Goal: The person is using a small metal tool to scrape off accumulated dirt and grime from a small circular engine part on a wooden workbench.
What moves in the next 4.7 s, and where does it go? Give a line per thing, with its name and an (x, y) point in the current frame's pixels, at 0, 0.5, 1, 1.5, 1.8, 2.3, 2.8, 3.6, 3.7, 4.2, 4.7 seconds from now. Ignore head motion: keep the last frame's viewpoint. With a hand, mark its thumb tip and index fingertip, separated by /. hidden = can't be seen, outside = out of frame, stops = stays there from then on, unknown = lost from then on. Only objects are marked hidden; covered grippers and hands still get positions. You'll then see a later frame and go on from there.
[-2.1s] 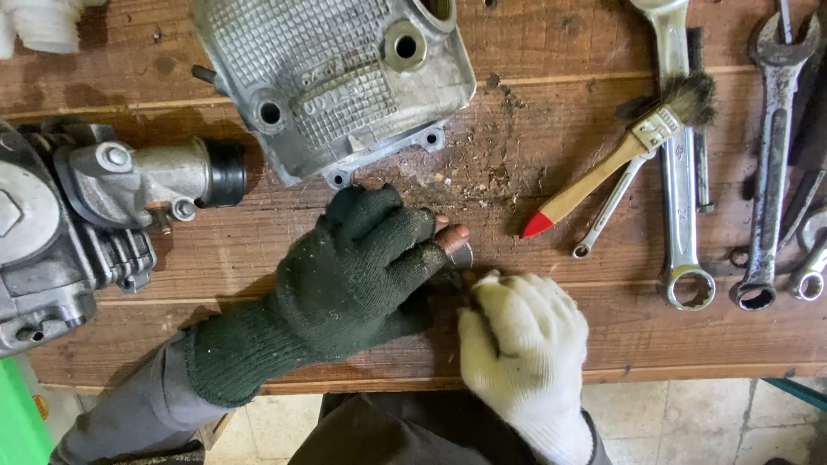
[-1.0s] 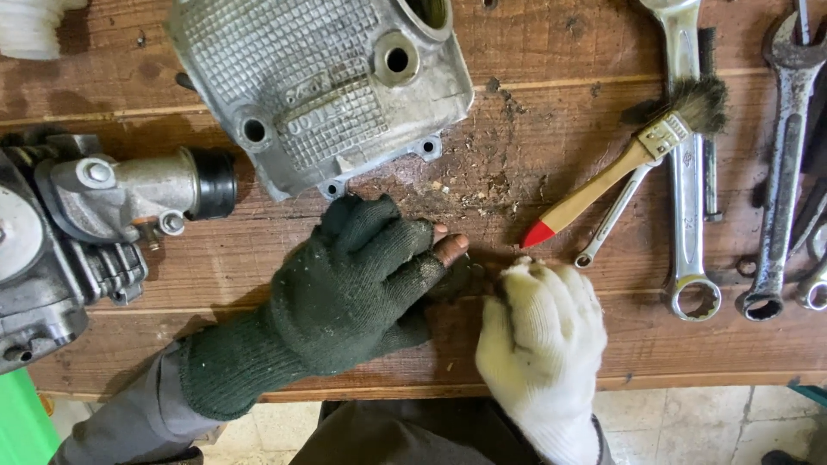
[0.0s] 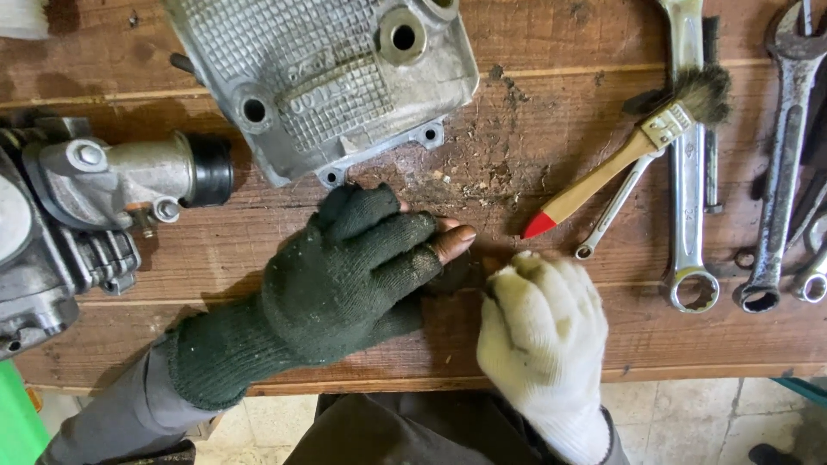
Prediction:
small round metal piston: (446, 269) (445, 270) (446, 272) (448, 270) (457, 326) (460, 260) (456, 240) (459, 241) (459, 241) (461, 246) (470, 245)
small flat metal scraper blade: (486, 289) (482, 289) (478, 291) (533, 321) (525, 320) (512, 318) (502, 325) hidden hidden hidden (521, 318)
left hand: (429, 294)/(467, 230) (431, 304)/(464, 230) (435, 308)/(462, 233) (447, 301)/(462, 227) (460, 364)/(453, 300) (461, 305)/(465, 228) (454, 283)/(463, 211) (441, 282)/(461, 220) (442, 278)/(463, 216) (446, 289)/(468, 224) (450, 282)/(480, 218)
right hand: (502, 288)/(501, 286) (502, 288)/(501, 284) (497, 292)/(498, 287) (546, 343)/(581, 329) (524, 329)/(528, 302) (511, 335)/(530, 317) (510, 327)/(523, 328) (506, 331)/(514, 319) (506, 332)/(516, 321) (542, 338)/(535, 314) (519, 329)/(529, 307)

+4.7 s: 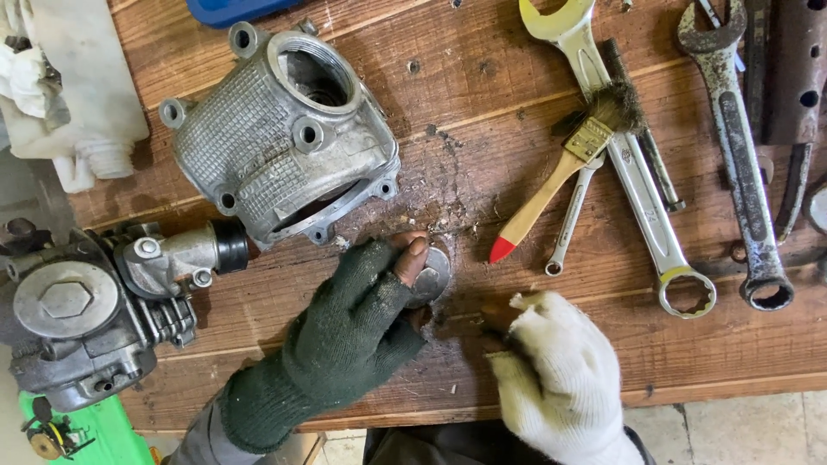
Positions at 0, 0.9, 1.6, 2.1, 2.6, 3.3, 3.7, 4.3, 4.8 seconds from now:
small round metal piston: (426, 271) (425, 273) (428, 280) (429, 281) (431, 282) (427, 297) (419, 301) (420, 294) (423, 294)
small flat metal scraper blade: (499, 336) (498, 345) (509, 330) (508, 334) (510, 329) (489, 317) (472, 294) (460, 314) (461, 294)
left hand: (422, 308)/(421, 247) (428, 306)/(424, 243) (441, 312)/(425, 245) (437, 310)/(431, 255) (437, 307)/(438, 264) (440, 341)/(435, 279) (422, 325)/(424, 265) (414, 318)/(415, 265) (421, 322)/(413, 268)
right hand: (500, 347)/(504, 324) (508, 349)/(512, 327) (514, 344)/(529, 299) (515, 344)/(527, 323) (511, 341)/(522, 326) (502, 316)/(499, 313) (494, 295)/(477, 287) (499, 317)/(463, 304) (503, 305)/(464, 280)

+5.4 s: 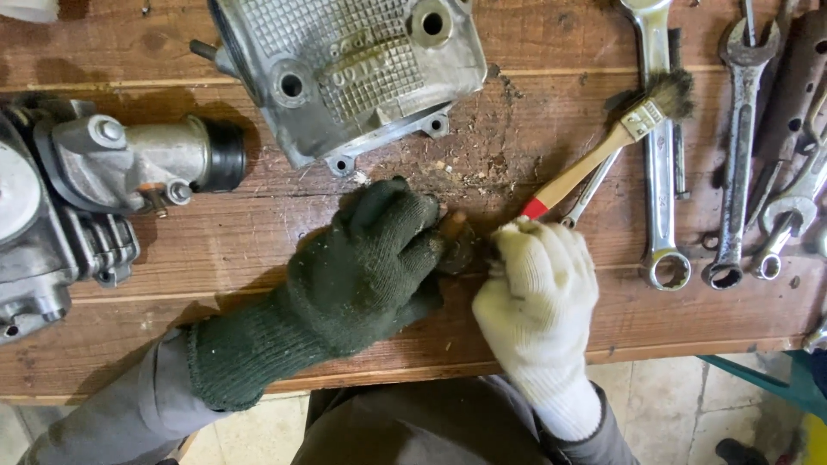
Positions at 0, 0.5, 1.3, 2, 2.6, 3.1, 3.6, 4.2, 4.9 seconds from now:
small flat metal scraper blade: (490, 256) (486, 272) (496, 263) (489, 272) (496, 269) (489, 262) (490, 265) (489, 262) (490, 255)
left hand: (439, 285)/(452, 224) (443, 286)/(458, 215) (437, 288)/(458, 219) (430, 270)/(457, 219) (441, 275)/(458, 218) (447, 280)/(460, 217) (461, 279)/(461, 217) (454, 288)/(460, 219) (453, 283)/(462, 220)
right hand: (532, 264)/(501, 243) (526, 271)/(496, 262) (502, 270)/(514, 255) (493, 283)/(499, 272) (509, 284)/(515, 279) (507, 275)/(509, 275) (502, 267)/(504, 267) (499, 266)/(502, 270) (501, 259)/(504, 254)

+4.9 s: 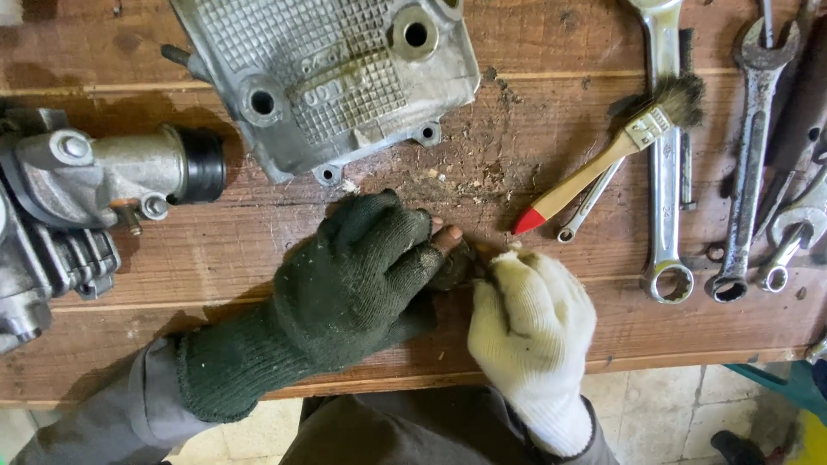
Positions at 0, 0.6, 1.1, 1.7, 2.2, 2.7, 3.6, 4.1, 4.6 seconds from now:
small flat metal scraper blade: (482, 269) (478, 284) (478, 277) (481, 273) (492, 280) (487, 276) (470, 297) stops
left hand: (444, 296)/(453, 234) (439, 300)/(453, 237) (457, 301)/(455, 233) (453, 304)/(458, 229) (422, 288)/(471, 226) (437, 274)/(457, 218) (445, 285)/(459, 224) (450, 270)/(458, 222) (429, 260)/(459, 224)
right hand: (494, 273)/(496, 268) (488, 283)/(489, 289) (487, 281)/(489, 279) (490, 284)/(499, 284) (499, 284)/(506, 283) (497, 278)/(502, 277) (479, 291)/(483, 297) (465, 290)/(472, 295) (476, 296)/(483, 302)

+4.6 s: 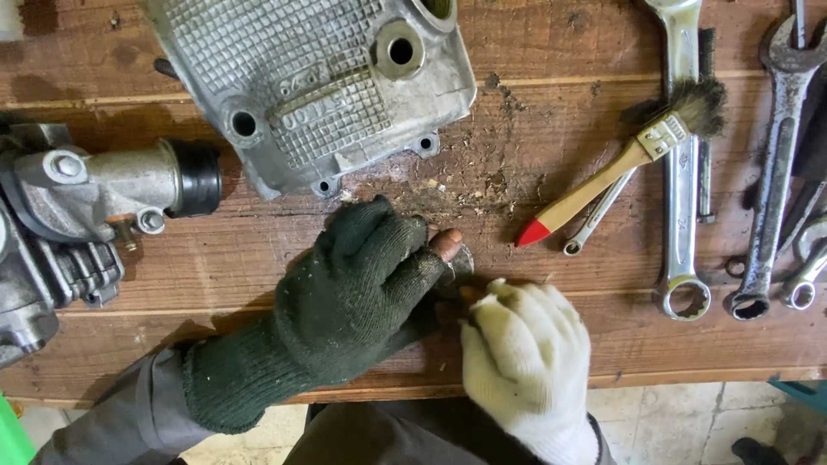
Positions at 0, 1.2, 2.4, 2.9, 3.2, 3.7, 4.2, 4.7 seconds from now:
small flat metal scraper blade: (464, 311) (491, 299) (459, 318) (467, 322) (506, 319) (565, 314) hidden hidden
left hand: (426, 273)/(456, 237) (453, 316)/(464, 238) (456, 300)/(459, 244) (453, 292)/(461, 243) (450, 302)/(463, 228) (447, 288)/(448, 233) (451, 295)/(445, 235) (435, 291)/(451, 232)
right hand: (475, 309)/(482, 317) (503, 300)/(505, 307) (466, 313)/(474, 316) (463, 320)/(477, 322) (609, 350)/(636, 337) (565, 330)/(590, 303) (498, 309)/(452, 265) (500, 335)/(471, 328)

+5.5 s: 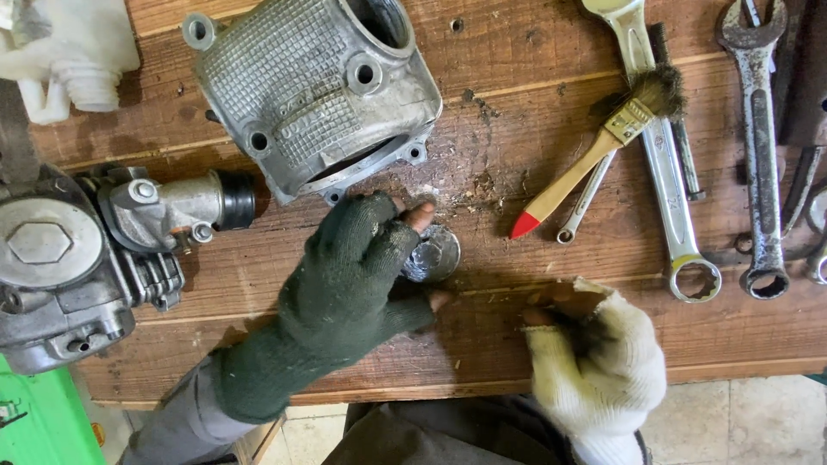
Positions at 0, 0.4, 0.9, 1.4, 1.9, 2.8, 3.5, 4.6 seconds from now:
small flat metal scraper blade: hidden (526, 311) (515, 309) (509, 292) (465, 274) (463, 263) (453, 251) (478, 287)
left hand: (453, 294)/(429, 208) (412, 290)/(433, 226) (425, 293)/(426, 227) (440, 303)/(428, 232) (439, 310)/(431, 229) (432, 304)/(431, 225) (422, 288)/(428, 220) (437, 302)/(423, 229)
right hand: (535, 307)/(565, 290) (531, 305)/(539, 308) (536, 314)/(539, 310) (521, 302)/(530, 309) (477, 289)/(487, 291) (475, 281)/(482, 277) (467, 272)/(472, 257) (494, 306)/(497, 308)

